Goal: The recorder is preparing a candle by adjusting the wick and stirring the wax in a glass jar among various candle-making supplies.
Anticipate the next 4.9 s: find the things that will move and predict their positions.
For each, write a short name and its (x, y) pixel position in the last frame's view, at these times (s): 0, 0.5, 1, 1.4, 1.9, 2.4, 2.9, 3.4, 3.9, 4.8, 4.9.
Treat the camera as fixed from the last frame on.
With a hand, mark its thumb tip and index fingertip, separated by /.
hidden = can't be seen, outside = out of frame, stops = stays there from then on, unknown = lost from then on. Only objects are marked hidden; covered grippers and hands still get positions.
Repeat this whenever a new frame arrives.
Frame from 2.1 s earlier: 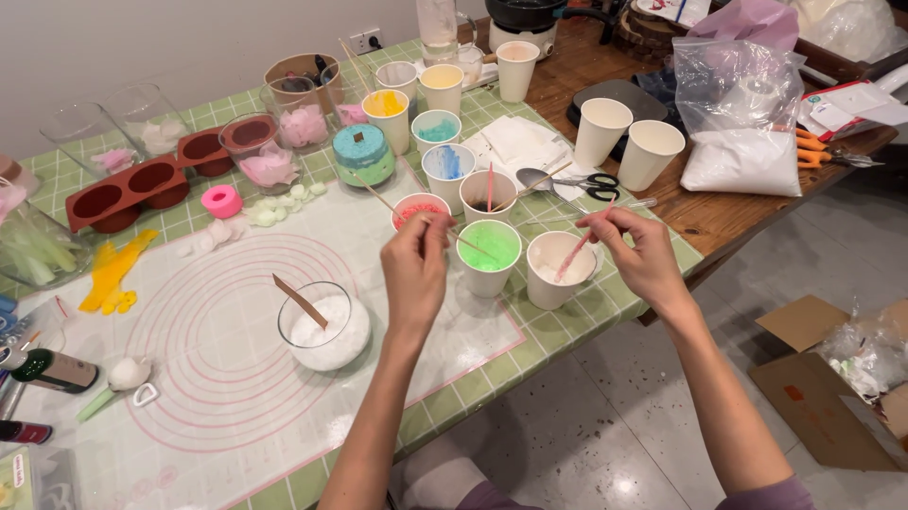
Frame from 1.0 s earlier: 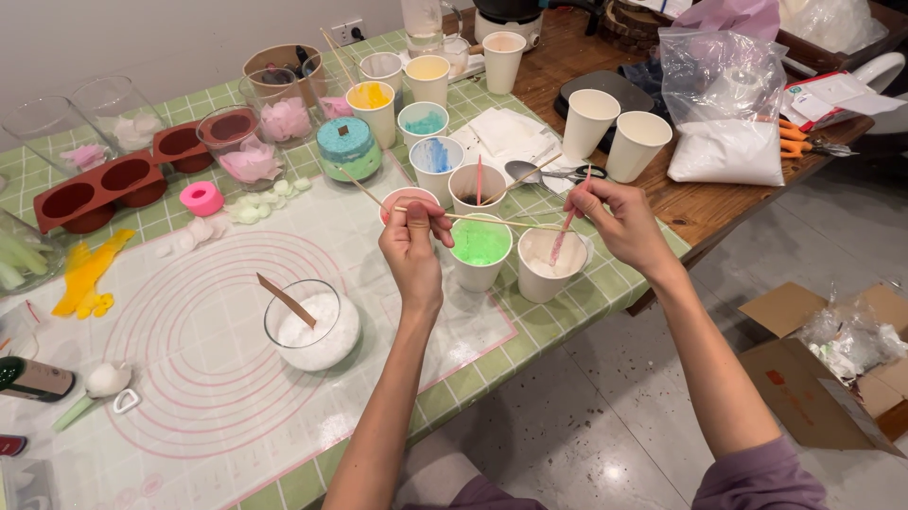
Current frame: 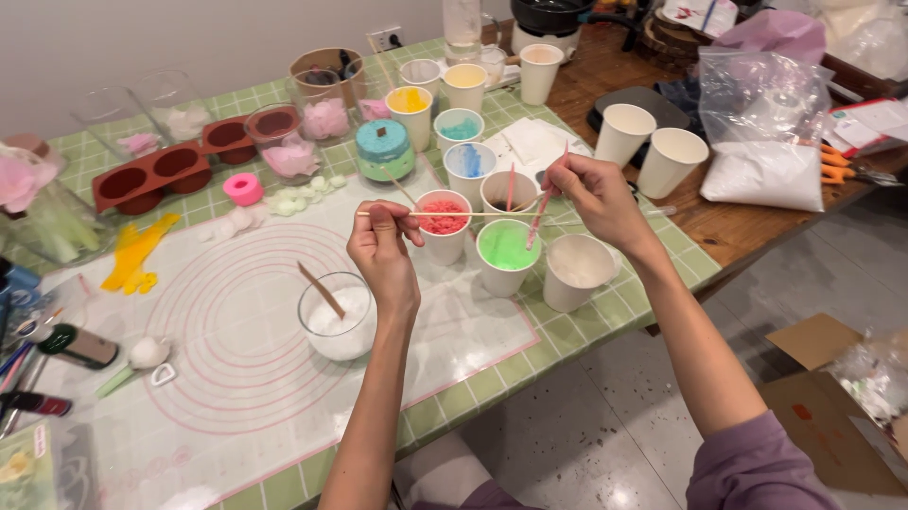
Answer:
pink plastic sculpting tool: (543, 203) (519, 196) (531, 219) (533, 220) (535, 220) (539, 218) (538, 216) (535, 216) (537, 213) (531, 212) (529, 210)
thin wooden skewer: (448, 214) (436, 239) (455, 259) (478, 273) (491, 276) (491, 280) (493, 280) (494, 280) (507, 281) (463, 246) (459, 244)
left hand: (376, 204)/(399, 214) (367, 231)/(391, 243) (419, 282)/(435, 281) (454, 287)/(461, 292) (480, 296)/(480, 300) (486, 300)/(484, 303) (492, 303)/(490, 306) (498, 303)/(493, 302) (508, 309)/(505, 308) (415, 253)/(436, 264) (411, 247)/(431, 258)
right hand: (553, 172)/(546, 187) (529, 164)/(521, 184) (540, 200)/(535, 210) (545, 205)/(538, 211) (546, 207)/(543, 208) (547, 202)/(544, 200) (545, 201)/(542, 197) (534, 201)/(536, 201) (536, 193)/(542, 201) (529, 183)/(537, 193) (528, 182)/(536, 193)

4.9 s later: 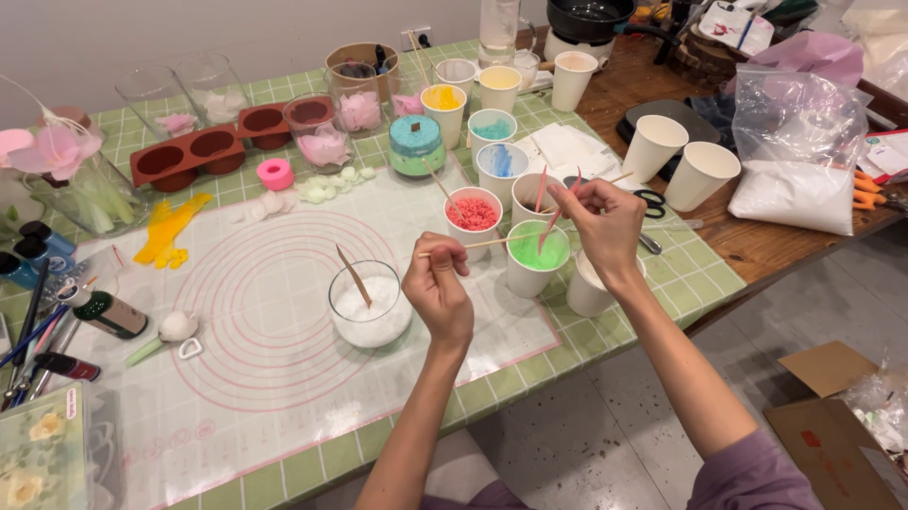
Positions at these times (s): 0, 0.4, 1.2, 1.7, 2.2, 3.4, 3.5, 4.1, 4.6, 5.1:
pink plastic sculpting tool: (555, 215) (556, 215) (585, 224) (587, 204) (531, 211) (672, 275) (670, 276) (661, 291) (668, 293) (655, 292)
thin wooden skewer: (484, 244) (475, 251) (498, 229) stops
left hand: (440, 242)/(458, 255) (430, 244)/(448, 259) (499, 203)/(498, 214) (595, 225)/(587, 189) (521, 203)/(522, 203) (658, 306)/(653, 306) (655, 308)/(650, 307) (665, 308)/(663, 294) (675, 315)/(676, 296) (665, 344)/(677, 322)
right hand: (557, 188)/(563, 199) (558, 186)/(565, 198) (607, 195)/(599, 203) (587, 219)/(583, 207) (670, 237)/(659, 214) (682, 269)/(670, 260) (685, 270)/(672, 258) (697, 279)/(680, 262) (671, 271)/(661, 275) (657, 257)/(645, 268)

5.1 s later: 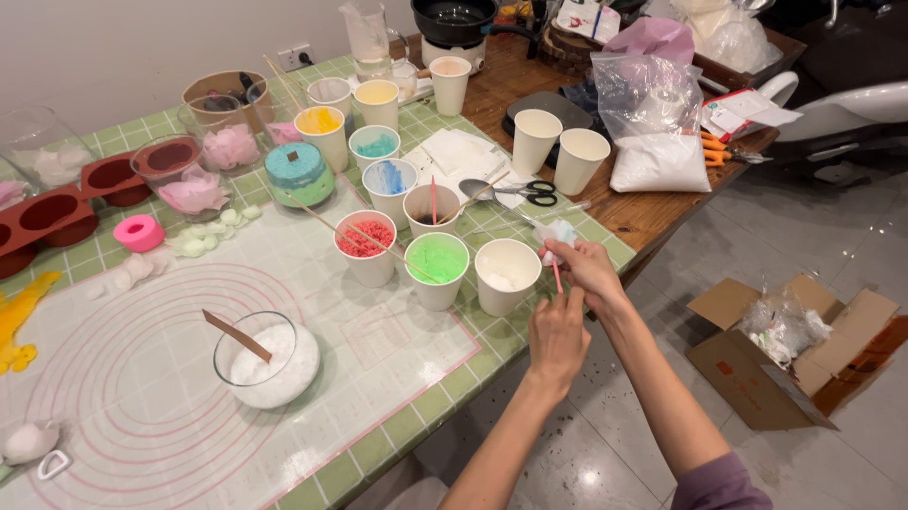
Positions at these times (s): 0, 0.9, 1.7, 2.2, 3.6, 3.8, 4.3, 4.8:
pink plastic sculpting tool: (556, 273) (570, 258) (563, 286) (566, 284) (378, 382) outside stops
crumpled blue-stained tissue: (556, 237) (558, 232) (584, 222) (568, 231) outside stops
left hand: (571, 321)/(576, 298) (561, 298)/(566, 281) (552, 324)/(562, 318) (564, 323)/(566, 308) (345, 395)/(337, 407) (330, 404)/(330, 403) (344, 412)/(347, 405) (513, 311)/(511, 304)
right hand: (551, 241)/(543, 253) (561, 242)/(548, 248) (586, 232)/(571, 228) (573, 241)/(569, 227) (554, 235)/(559, 228) (573, 252)/(572, 224) (482, 251)/(481, 241) (497, 281)/(492, 282)

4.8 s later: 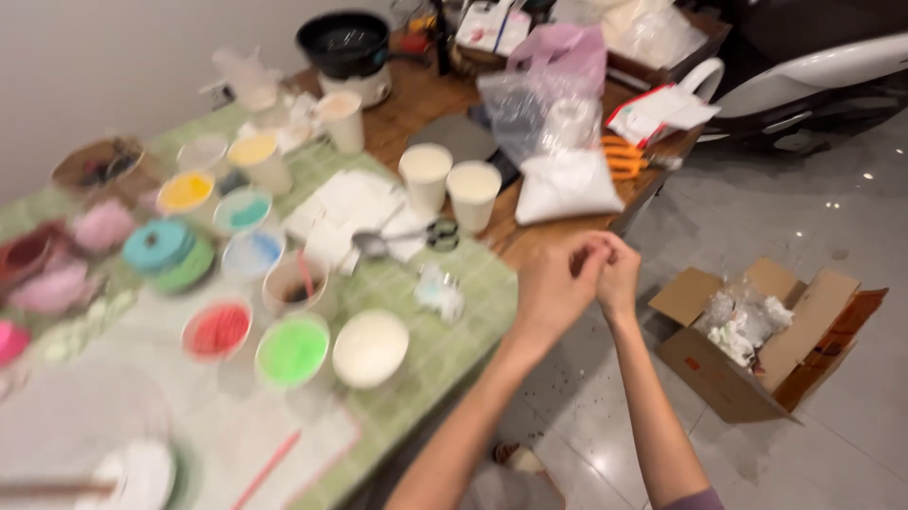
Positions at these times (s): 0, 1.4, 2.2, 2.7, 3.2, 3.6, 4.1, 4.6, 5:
clean white tissue: hidden hidden (495, 276) (535, 281) (588, 309) (595, 359) (577, 368) (460, 385) (404, 351)
white tissue paper roll: hidden (455, 302) (469, 274) (489, 295) (530, 295) (608, 282) (608, 282) hidden hidden
left hand: (602, 251)/(600, 246) (473, 281)/(462, 264) (459, 267)/(463, 257) (484, 279)/(485, 275) (554, 269)/(546, 261) (583, 349)/(580, 346) (575, 337)/(569, 340) (432, 372)/(444, 373) (385, 349)/(391, 341)
right hand: (584, 238)/(579, 239) (464, 284)/(463, 285) (496, 288)/(501, 276) (555, 261)/(545, 264) (644, 256)/(635, 275) (643, 321)/(620, 321) (604, 358)/(591, 370) (473, 372)/(471, 374) (413, 351)/(408, 334)

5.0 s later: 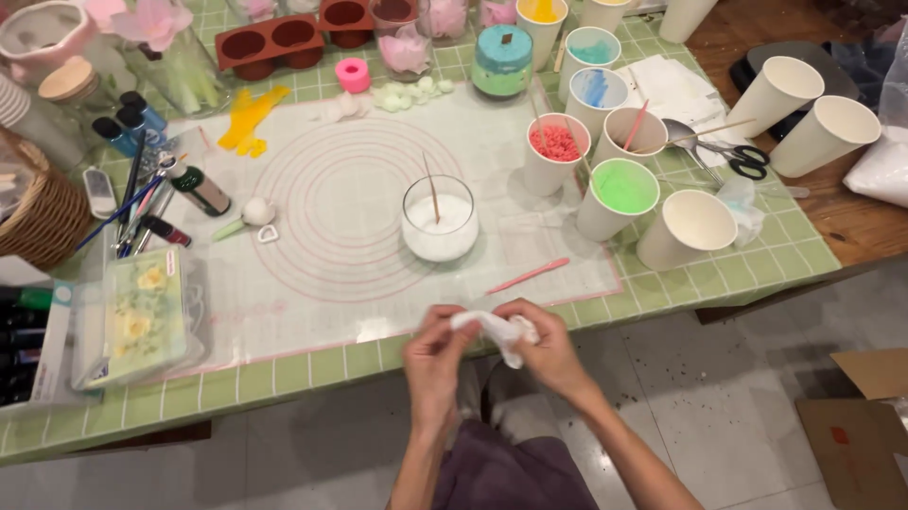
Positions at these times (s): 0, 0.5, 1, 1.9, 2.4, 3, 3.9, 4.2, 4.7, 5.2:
pink plastic sculpting tool: (529, 275) (529, 275) (529, 275) (529, 275) (557, 296) (596, 271) (570, 272) (545, 268) (550, 284) (550, 284)
clean white tissue: (497, 331) (421, 317) (417, 315) (368, 256) (415, 277) (395, 287) (332, 295) (451, 323) (455, 329) (366, 277)
round glass jar with white wax and wooden wick: (438, 220) (438, 220) (438, 220) (438, 220) (438, 220) (438, 220) (438, 220) (438, 220) (438, 220) (418, 249)
left hand: (481, 327)/(486, 320) (404, 311)/(418, 302) (411, 314)/(419, 299) (361, 260)/(361, 250) (415, 275)/(425, 266) (416, 287)/(413, 277) (344, 292)/(346, 289) (463, 343)/(472, 330) (471, 356)/(474, 331) (360, 282)/(369, 267)
right hand: (502, 332)/(498, 315) (429, 329)/(425, 310) (419, 333)/(425, 273) (627, 328)/(622, 308) (563, 284)/(562, 279) (596, 260)/(597, 253) (581, 270)/(582, 260) (557, 267)/(560, 260) (505, 266)/(505, 243) (422, 281)/(455, 206)

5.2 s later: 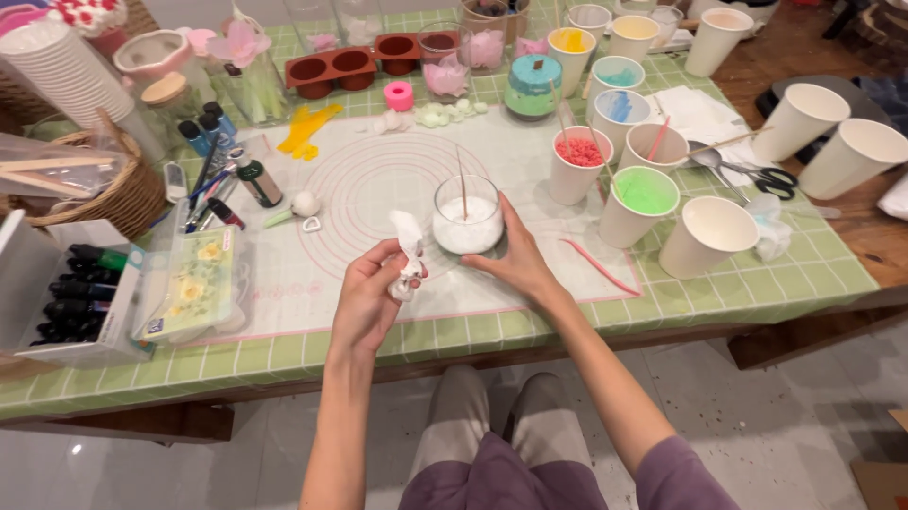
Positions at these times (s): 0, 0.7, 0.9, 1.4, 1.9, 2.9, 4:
clean white tissue: (409, 252) (414, 216) (444, 191) (444, 205) (467, 227) (459, 233) (471, 234)
left hand: (402, 256)/(412, 242) (424, 220)/(422, 215) (437, 206)/(442, 202) (439, 209)/(441, 211) (464, 221)/(465, 227) (458, 218)/(449, 221) (477, 217)/(477, 225)
right hand: (462, 263)/(501, 190) (464, 261)/(506, 213) (464, 258)/(506, 212) (464, 259)/(506, 214) (462, 258)/(504, 213) (459, 260)/(502, 217) (455, 263)/(499, 223)

